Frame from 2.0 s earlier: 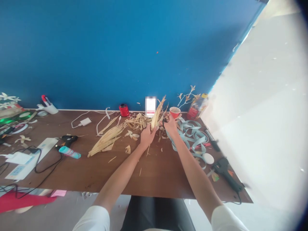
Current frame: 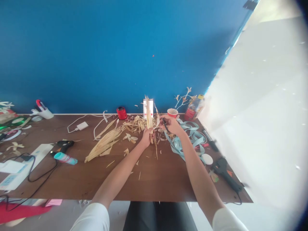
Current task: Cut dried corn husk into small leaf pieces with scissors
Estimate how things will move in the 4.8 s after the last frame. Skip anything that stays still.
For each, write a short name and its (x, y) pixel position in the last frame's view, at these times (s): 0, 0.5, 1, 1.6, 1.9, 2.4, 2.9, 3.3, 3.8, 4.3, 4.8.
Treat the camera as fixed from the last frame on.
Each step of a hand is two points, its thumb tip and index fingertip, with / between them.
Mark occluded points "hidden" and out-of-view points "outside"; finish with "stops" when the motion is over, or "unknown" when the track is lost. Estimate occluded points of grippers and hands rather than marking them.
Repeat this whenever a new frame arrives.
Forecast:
black-handled scissors: (165, 121) (162, 129) (162, 130) (164, 129) (168, 129) (162, 122) (172, 116) (164, 119) (162, 121) (160, 121) (163, 126)
dried corn husk bundle: (149, 118) (148, 119) (150, 120) (151, 119) (151, 120) (155, 120) (157, 124) (157, 134) stops
small pale corn husk piece: hidden hidden hidden hidden hidden hidden hidden (160, 124) (159, 122) (155, 123) (153, 128)
left hand: (154, 128)/(153, 127) (150, 129)/(152, 126) (150, 124)/(153, 127) (150, 123)/(154, 126) (150, 124)/(154, 127) (158, 128)/(156, 127) (159, 131)/(155, 123) (160, 131)/(159, 132) (158, 129)/(158, 131) (156, 129)/(156, 130) (154, 127)/(155, 129)
right hand: (161, 127)/(158, 119) (170, 131)/(160, 125) (166, 132)/(160, 129) (169, 131)/(162, 129) (170, 133)/(164, 128) (160, 126)/(158, 120) (166, 120)/(168, 115) (160, 125)/(160, 117) (158, 126)/(159, 115) (157, 127)/(157, 116) (163, 130)/(160, 126)

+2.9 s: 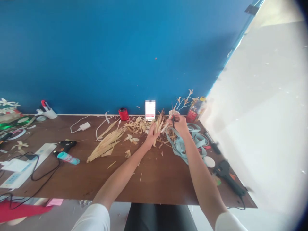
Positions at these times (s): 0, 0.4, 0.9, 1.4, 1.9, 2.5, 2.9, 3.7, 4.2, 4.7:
black-handled scissors: (173, 118) (166, 121) (164, 122) (162, 123) (164, 127) (173, 118) (170, 127) stops
dried corn husk bundle: (158, 126) (158, 135) stops
small pale corn husk piece: hidden (162, 126) (160, 124) (157, 124) (155, 129) (158, 129) (157, 129) (157, 130) (158, 130) (157, 127)
left hand: (160, 132)/(157, 124) (161, 132)/(160, 134) (160, 131)/(160, 132) (158, 130)/(158, 132) (155, 128)/(156, 130) (158, 129)/(158, 132) stops
right hand: (168, 121)/(170, 116) (162, 126)/(162, 118) (160, 127)/(161, 116) (159, 129)/(159, 117) (164, 132)/(161, 127) (170, 122)/(168, 119) (169, 131)/(167, 125) (169, 134)/(166, 131) stops

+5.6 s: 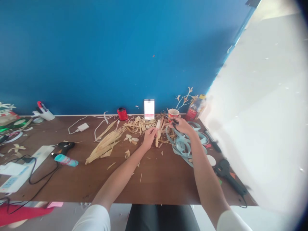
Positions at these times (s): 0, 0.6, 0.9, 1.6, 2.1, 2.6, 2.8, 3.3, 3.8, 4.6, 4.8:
black-handled scissors: (173, 122) (162, 124) (161, 125) (162, 125) (162, 125) (158, 125) (158, 124) (161, 124) (157, 126) (161, 125) (161, 125)
small pale corn husk piece: (158, 124) (158, 126) (157, 127) (158, 127) (155, 128) (153, 127) (152, 127) (157, 127) (155, 129) (155, 128) (157, 128)
right hand: (170, 125)/(169, 120) (161, 129)/(157, 121) (160, 130)/(156, 122) (162, 129)/(158, 121) (160, 130)/(158, 124) (158, 129)/(156, 122) (158, 129)/(155, 121) (162, 128)/(157, 120) (161, 128)/(156, 121) stops

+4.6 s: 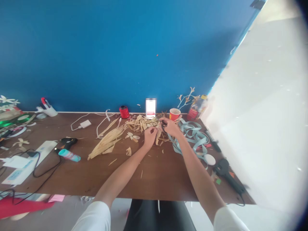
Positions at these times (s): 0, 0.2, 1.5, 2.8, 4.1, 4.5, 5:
black-handled scissors: (162, 124) (162, 124) (162, 123) (162, 123) (157, 127) stops
small pale corn husk piece: (157, 127) (158, 127) (159, 125) (157, 127) (149, 126) stops
left hand: (156, 129)/(158, 131) (157, 130)/(158, 130) (160, 129)/(160, 130) (157, 127)/(158, 128) (152, 124)/(151, 127) stops
right hand: (161, 127)/(159, 120) (162, 128)/(158, 121) (164, 127)/(160, 117) (161, 126)/(159, 117) (160, 131)/(156, 126) stops

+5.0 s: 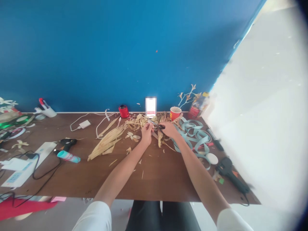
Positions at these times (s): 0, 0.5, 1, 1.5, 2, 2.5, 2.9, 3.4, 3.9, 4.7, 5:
black-handled scissors: (159, 126) (162, 124) (165, 129) (166, 132) stops
left hand: (153, 123)/(152, 125) (154, 124)/(153, 125) (158, 126)/(157, 128) (158, 128)/(157, 127) (154, 126)/(155, 126) (155, 125)/(156, 126) (156, 126)/(157, 127) (156, 125)/(157, 127) (156, 126)/(157, 129) stops
right hand: (162, 129)/(157, 126) (164, 127)/(159, 124) (164, 131)/(163, 127) (166, 135)/(163, 130) (167, 135)/(164, 129) (166, 136)/(163, 132) stops

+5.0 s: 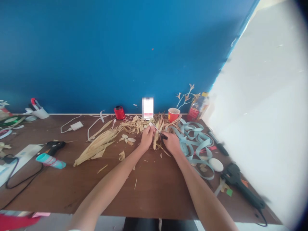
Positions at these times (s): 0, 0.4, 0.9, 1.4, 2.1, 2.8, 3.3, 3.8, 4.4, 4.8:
right hand: (165, 139)/(160, 136) (165, 138)/(161, 133) (165, 139)/(160, 133) (165, 139)/(160, 133) (166, 137)/(163, 130) (165, 138)/(161, 133) stops

